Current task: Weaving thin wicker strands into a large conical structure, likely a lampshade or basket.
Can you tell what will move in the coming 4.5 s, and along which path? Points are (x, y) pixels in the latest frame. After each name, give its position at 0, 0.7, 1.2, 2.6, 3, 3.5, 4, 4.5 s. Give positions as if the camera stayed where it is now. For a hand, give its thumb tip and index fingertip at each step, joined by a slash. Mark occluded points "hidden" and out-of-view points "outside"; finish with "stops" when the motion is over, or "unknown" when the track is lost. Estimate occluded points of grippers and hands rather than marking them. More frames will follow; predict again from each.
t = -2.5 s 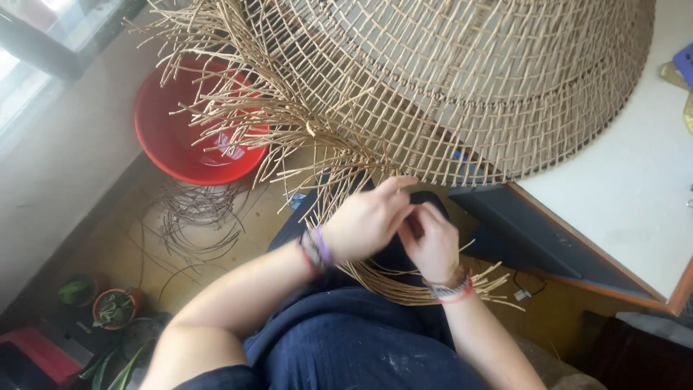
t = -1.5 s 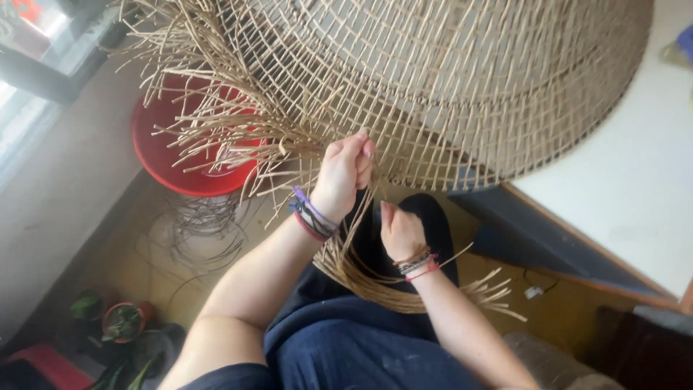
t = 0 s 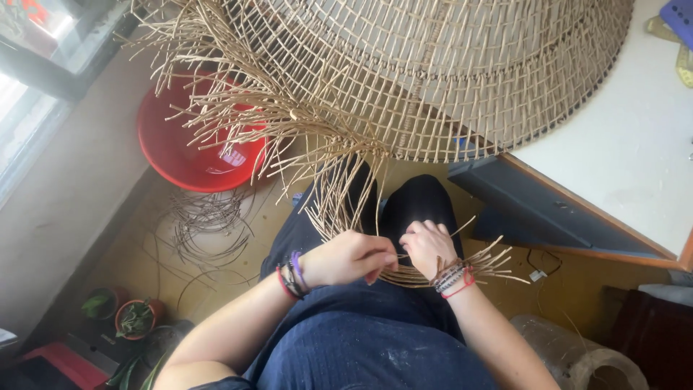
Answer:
thin wicker strand: (403, 256) (406, 254) (401, 254) (412, 218) (412, 219) (449, 213) (436, 180) (421, 177)
left hand: (390, 258)/(389, 271) (398, 235)/(405, 224) (394, 240)/(399, 231) (396, 178)/(427, 178) (403, 173)/(414, 201) (386, 173)/(415, 171) (409, 195)/(391, 172) (413, 195)/(393, 178)
right hand: (406, 248)/(405, 246) (415, 251)/(419, 249) (400, 257)/(405, 258) (418, 231)/(405, 244) (408, 237)/(411, 245) (467, 229)/(453, 225) (453, 185)/(444, 178) (429, 179)/(423, 171)

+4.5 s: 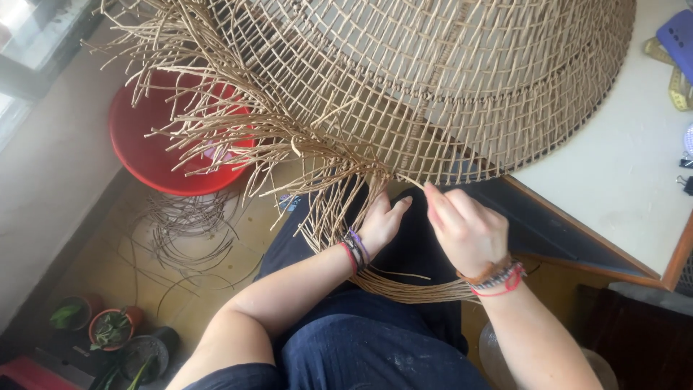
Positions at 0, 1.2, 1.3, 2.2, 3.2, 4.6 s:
thin wicker strand: (419, 186) (405, 213) (408, 197) (393, 207) (382, 184) hidden
left hand: (409, 203)/(388, 184) (403, 206)/(399, 206) (408, 190)/(400, 189) (384, 206)/(389, 187) (379, 111)/(384, 127) (388, 261)/(378, 264)
right hand: (432, 193)/(426, 185) (389, 224)/(400, 216) (399, 203)/(408, 208) (394, 217)/(391, 209) (390, 195)/(394, 213) (390, 260)/(392, 261)

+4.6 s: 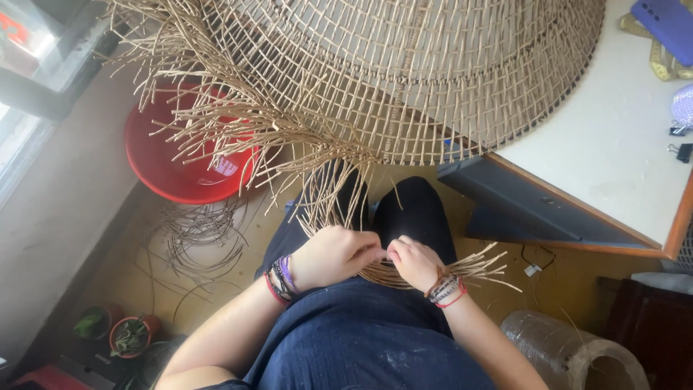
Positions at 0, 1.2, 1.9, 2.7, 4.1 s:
thin wicker strand: (386, 258) (419, 240) (409, 254) (406, 225) (390, 181)
left hand: (380, 252)/(371, 257) (413, 241)/(406, 260) (393, 207)/(403, 212) (390, 188)/(395, 205) (396, 184)/(404, 189)
right hand: (391, 256)/(393, 257) (445, 224)/(424, 240) (425, 231)/(413, 230) (420, 248)/(417, 261) (393, 180)/(394, 166)

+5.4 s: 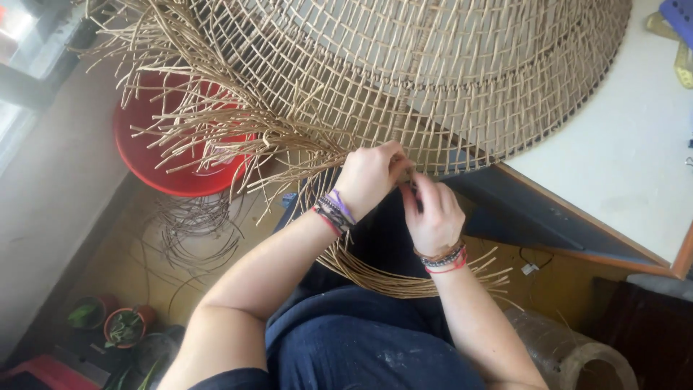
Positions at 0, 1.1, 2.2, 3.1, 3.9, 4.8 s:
thin wicker strand: (412, 179) (381, 185) (380, 200) (380, 207) (385, 215) (384, 217)
left hand: (407, 164)/(399, 163) (370, 128)/(380, 149) (372, 213)/(376, 237) (380, 188)/(387, 187) (374, 183)/(383, 198) (383, 169)/(409, 180)
right hand: (402, 184)/(413, 171) (385, 189)/(392, 201) (398, 168)/(403, 129) (368, 163)/(378, 159) (399, 169)/(392, 137) (466, 155)/(467, 136)

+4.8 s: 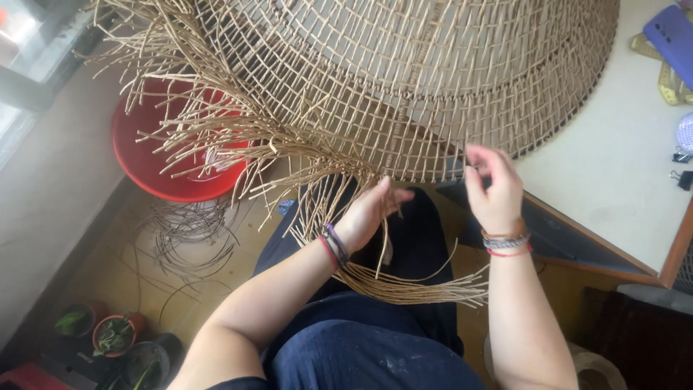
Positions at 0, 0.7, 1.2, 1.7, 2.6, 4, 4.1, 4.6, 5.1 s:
large conical wicker lampshade: (405, 76) (394, 72) (413, 62) (417, 63) (399, 84) stops
thin wicker strand: (412, 280) (412, 280) (412, 280) (412, 280) (374, 235) (321, 278) (307, 283) (318, 251) (370, 204)
left hand: (384, 178)/(409, 188) (384, 174)/(383, 202) (368, 169)/(362, 198) (351, 175)/(338, 185) (324, 211)/(311, 195) (367, 198)/(390, 190) (358, 195)/(374, 205) (357, 187)/(374, 192) (380, 208)/(365, 175)
right hand: (465, 165)/(466, 147) (481, 161)/(476, 175) (467, 175)/(461, 184) (434, 187)/(420, 193) (409, 240)/(407, 243) (395, 244)/(390, 236) (394, 245)/(388, 237) (395, 246)/(388, 247) (436, 214)/(425, 203)

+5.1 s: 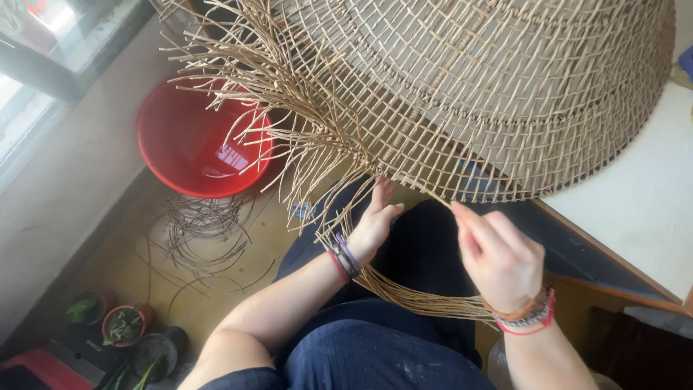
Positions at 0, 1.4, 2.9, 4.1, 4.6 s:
thin wicker strand: (431, 195) (408, 198) (391, 212) hidden hidden
left hand: (401, 208)/(386, 176) (408, 186)/(396, 175) (383, 201)/(381, 212) (318, 183)/(351, 158) (394, 255)/(386, 251)
right hand: (465, 216)/(454, 205) (402, 200)/(409, 191) (384, 232)/(375, 241) (404, 223)/(410, 222) (391, 269)/(392, 268)

